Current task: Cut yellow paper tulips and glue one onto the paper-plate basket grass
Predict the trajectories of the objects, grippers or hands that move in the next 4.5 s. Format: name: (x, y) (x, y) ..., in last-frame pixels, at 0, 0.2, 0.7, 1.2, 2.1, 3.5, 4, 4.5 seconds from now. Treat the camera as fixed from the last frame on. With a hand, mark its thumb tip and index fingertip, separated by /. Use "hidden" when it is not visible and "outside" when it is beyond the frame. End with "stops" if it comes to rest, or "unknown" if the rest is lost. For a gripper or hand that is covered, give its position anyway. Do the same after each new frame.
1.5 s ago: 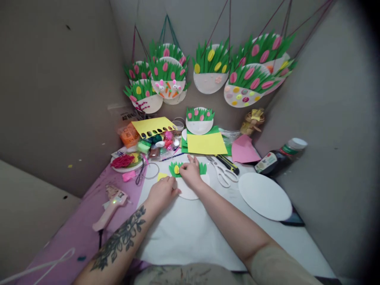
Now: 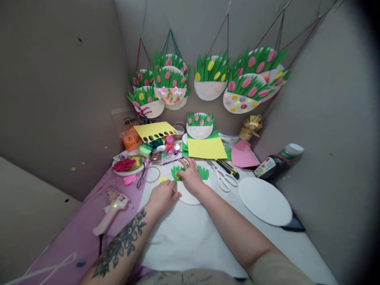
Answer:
paper-plate basket with green grass and one yellow tulip: (190, 184) (190, 184) (190, 183) (191, 183) (190, 181) (191, 182) (204, 157) (202, 156)
left hand: (179, 194)/(175, 189) (178, 194)/(175, 189) (178, 193)/(176, 187) (179, 189)/(178, 177) (176, 185)/(176, 181) (173, 187)/(170, 184) (174, 186)/(170, 188) (147, 173)/(149, 171)
right hand: (179, 175)/(178, 178) (180, 176)/(178, 178) (191, 171)/(182, 169) (205, 184)/(199, 183) (204, 184)/(199, 183) (210, 181)/(212, 175) (219, 166)/(224, 164) unknown

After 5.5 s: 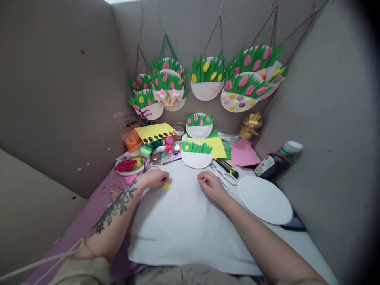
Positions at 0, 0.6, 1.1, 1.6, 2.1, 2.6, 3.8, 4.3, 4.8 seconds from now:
small yellow paper petal cutouts: (167, 185) (189, 177) (192, 177) (189, 179) (189, 181) (191, 180) (187, 177) (186, 177) (184, 177)
left hand: (163, 182)/(166, 183) (180, 175)/(183, 173) (163, 181)/(165, 181) (184, 183)/(187, 175) (115, 211)/(107, 214) (144, 177)/(139, 179) (179, 175)/(181, 175) stops
right hand: (201, 180)/(198, 180) (192, 178)/(192, 174) (197, 177)/(196, 174) (187, 184)/(190, 187) (187, 187)/(189, 190) (188, 187)/(191, 190) (193, 178)/(189, 176) stops

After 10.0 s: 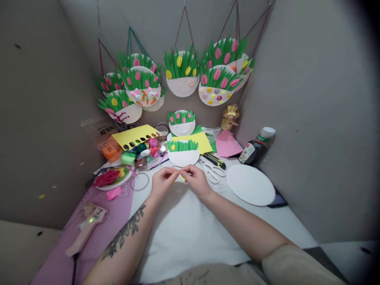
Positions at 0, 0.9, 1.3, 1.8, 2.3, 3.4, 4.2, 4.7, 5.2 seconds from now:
right hand: (181, 172)/(181, 173) (182, 170)/(183, 173) (182, 172)/(182, 171) (182, 172)/(181, 173) (181, 173)/(181, 177) (184, 170)/(184, 172) (187, 166)/(188, 169) (183, 170)/(185, 173) (183, 169)/(185, 173)

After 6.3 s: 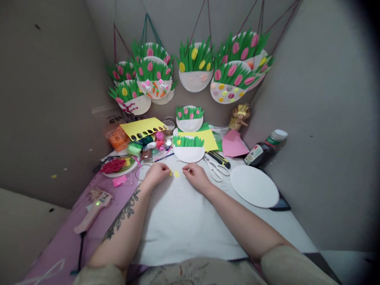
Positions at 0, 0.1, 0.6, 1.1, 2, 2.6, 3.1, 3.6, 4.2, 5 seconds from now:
bundle of red yarn: (113, 165) (113, 165) (113, 165) (113, 165) (115, 165) (106, 154) stops
bunch of yellow paper cutouts with a pink piece: hidden hidden hidden hidden (124, 163) (124, 163) (127, 162) (131, 164) (131, 166) (136, 167)
left hand: (169, 171)/(169, 174) (168, 172)/(169, 175) (171, 169)/(171, 171) (176, 173)/(179, 172) (110, 164)/(115, 160) (111, 164)/(113, 163) (125, 167)/(127, 161) (128, 168)/(135, 159) (136, 168)/(133, 163) (135, 167)/(135, 169)
right hand: (185, 170)/(183, 170) (183, 173)/(181, 171) (194, 165)/(188, 163) (189, 173)/(184, 169) stops

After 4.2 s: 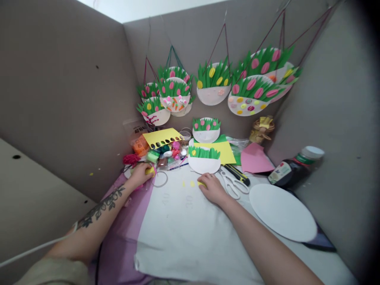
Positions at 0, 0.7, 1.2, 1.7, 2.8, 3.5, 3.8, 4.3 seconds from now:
bunch of yellow paper cutouts with a pink piece: (150, 171) (153, 172) (166, 165) (201, 187) (198, 188) (200, 186) (198, 187) (198, 191)
left hand: (153, 173)/(151, 169) (153, 173)/(153, 174) (169, 170)/(167, 165) (154, 173)/(156, 173) (193, 178)/(197, 177) (188, 178)/(188, 175) (189, 180)/(189, 177) (188, 178)/(187, 173)
right hand: (202, 185)/(198, 182) (202, 185)/(198, 182) (205, 177)/(201, 173) (208, 173)/(205, 173) (201, 191)/(198, 188) (208, 182)/(207, 182) (200, 191)/(196, 185) (199, 193)/(198, 193)

